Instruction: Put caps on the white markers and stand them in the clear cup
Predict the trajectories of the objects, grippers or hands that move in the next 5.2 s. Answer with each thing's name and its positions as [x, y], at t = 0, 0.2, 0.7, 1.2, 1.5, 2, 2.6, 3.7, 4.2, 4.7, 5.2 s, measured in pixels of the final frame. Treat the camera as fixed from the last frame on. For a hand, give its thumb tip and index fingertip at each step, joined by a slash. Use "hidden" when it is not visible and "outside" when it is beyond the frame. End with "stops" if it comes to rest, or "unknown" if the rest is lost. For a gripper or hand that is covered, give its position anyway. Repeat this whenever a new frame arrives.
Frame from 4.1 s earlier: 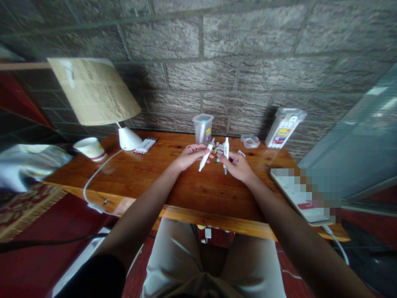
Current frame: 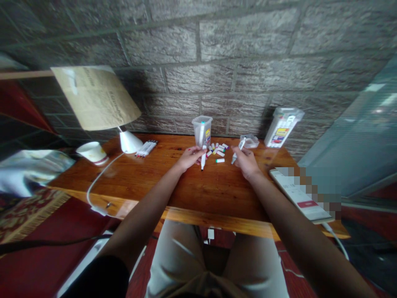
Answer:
white marker with dark purple tip: [203, 158] [204, 158] [204, 159] [204, 161] [204, 160] [204, 161] [205, 160] [204, 159] [204, 161] [207, 165] [207, 169]
white marker with gray end: [239, 150] [244, 148] [243, 149] [242, 150] [241, 150] [240, 151] [238, 151] [237, 151] [236, 152] [231, 154] [231, 155]
left hand: [208, 149]/[205, 153] [208, 150]/[206, 153] [209, 151]/[208, 154] [209, 152]/[207, 154] [208, 152]/[207, 154] [208, 152]/[207, 154] [208, 152]/[207, 154] [209, 152]/[208, 154] [209, 153]/[206, 155] [211, 157]/[207, 160] [203, 154]/[199, 159]
right hand: [231, 145]/[237, 153] [237, 144]/[244, 151] [235, 145]/[242, 152] [234, 144]/[240, 151] [234, 145]/[240, 151] [232, 145]/[238, 152] [231, 146]/[235, 153] [229, 147]/[234, 153] [229, 148]/[233, 154] [223, 150]/[227, 157] unknown

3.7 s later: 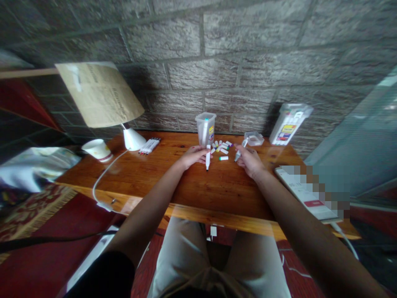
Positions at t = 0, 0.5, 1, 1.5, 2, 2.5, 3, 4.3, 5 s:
white marker with dark purple tip: [208, 157] [208, 159] [211, 163] [211, 167] [211, 167] [211, 167] [211, 167] [243, 138] [239, 153]
white marker with gray end: [242, 149] [241, 151] [236, 153] [235, 153] [235, 153] [235, 153] [236, 160] hidden hidden
white marker with dark tip: hidden hidden hidden hidden hidden [187, 146] [198, 146] [214, 165] [210, 159]
left hand: [213, 150]/[212, 152] [213, 151]/[210, 153] [215, 155]/[210, 159] [207, 152]/[203, 157] [175, 146]/[162, 142] [185, 149]/[185, 144] [201, 143]/[197, 138] [215, 169]/[211, 166] [217, 158]/[214, 154]
right hand: [234, 145]/[239, 151] [233, 146]/[237, 152] [227, 148]/[231, 156] unknown

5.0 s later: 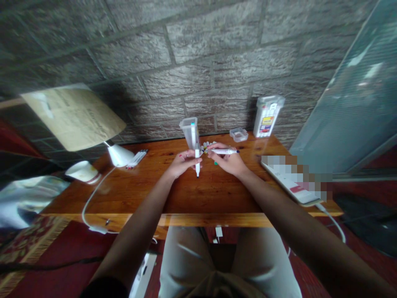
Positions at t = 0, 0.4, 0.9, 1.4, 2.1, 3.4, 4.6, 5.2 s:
white marker with dark purple tip: [224, 151] [220, 154] [222, 152] [223, 151] [225, 150] [224, 151] [220, 144] [213, 148]

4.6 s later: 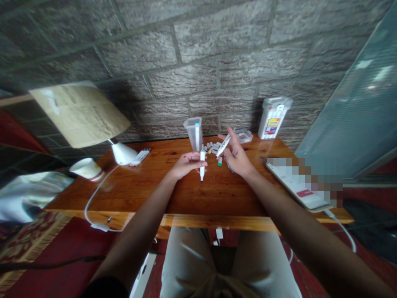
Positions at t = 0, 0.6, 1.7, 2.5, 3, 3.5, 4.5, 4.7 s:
white marker with dark purple tip: [224, 145] [217, 149] [216, 147] [216, 150] [215, 149] [210, 153] [223, 143] [222, 145]
right hand: [219, 147]/[226, 126] [215, 149]/[211, 148] [217, 146]/[216, 142] [213, 151]/[210, 147] [214, 150]/[212, 145] [210, 153]/[207, 148] [222, 141]/[222, 135] [223, 141]/[222, 134]

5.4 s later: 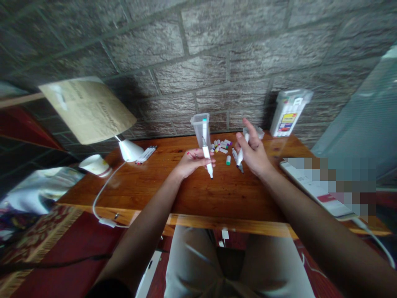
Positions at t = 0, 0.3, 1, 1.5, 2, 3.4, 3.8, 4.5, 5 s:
white marker with dark purple tip: [243, 151] [238, 157] [241, 167] hidden hidden hidden hidden hidden hidden
white marker with gray end: [237, 160] [239, 156] [242, 148] [236, 151] [236, 149] [235, 151] [236, 152] [236, 151] [241, 147]
left hand: [211, 162]/[212, 155] [212, 161]/[211, 156] [214, 159]/[217, 156] [213, 161]/[216, 158] [212, 162]/[216, 159] [216, 164]/[220, 161] [215, 164]/[220, 159] [215, 162]/[218, 157] [215, 160]/[217, 154]
right hand: [236, 135]/[241, 120] [225, 143]/[223, 142] [223, 151]/[221, 145] [219, 154]/[216, 150] [220, 153]/[216, 148] [218, 156]/[216, 151] [217, 156]/[215, 151] [217, 154]/[216, 149] [222, 148]/[219, 141]

